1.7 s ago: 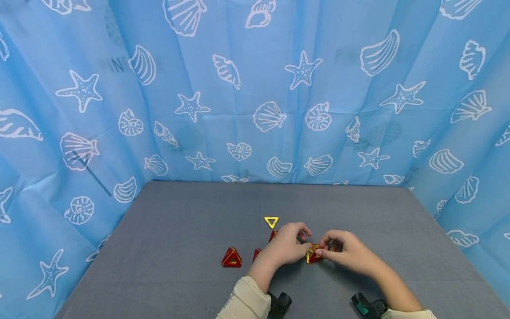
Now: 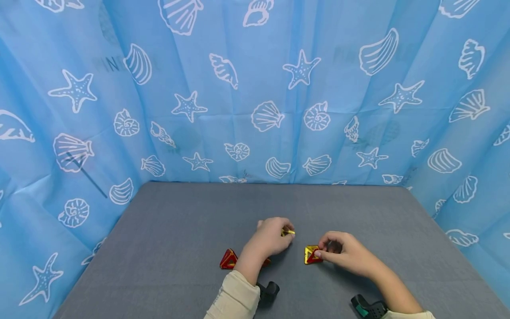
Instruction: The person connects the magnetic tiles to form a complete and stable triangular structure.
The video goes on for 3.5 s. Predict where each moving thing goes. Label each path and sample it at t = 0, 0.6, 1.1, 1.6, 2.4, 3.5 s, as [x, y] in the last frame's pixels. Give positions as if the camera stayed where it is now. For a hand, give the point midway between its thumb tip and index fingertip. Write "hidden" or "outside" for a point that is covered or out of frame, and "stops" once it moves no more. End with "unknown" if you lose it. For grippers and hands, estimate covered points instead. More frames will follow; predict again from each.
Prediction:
yellow triangular magnetic tile: [288, 232] [297, 245] [303, 251] [299, 249] [307, 253] hidden
left hand: [299, 234] [305, 242] [309, 244] [300, 240] [315, 241] unknown

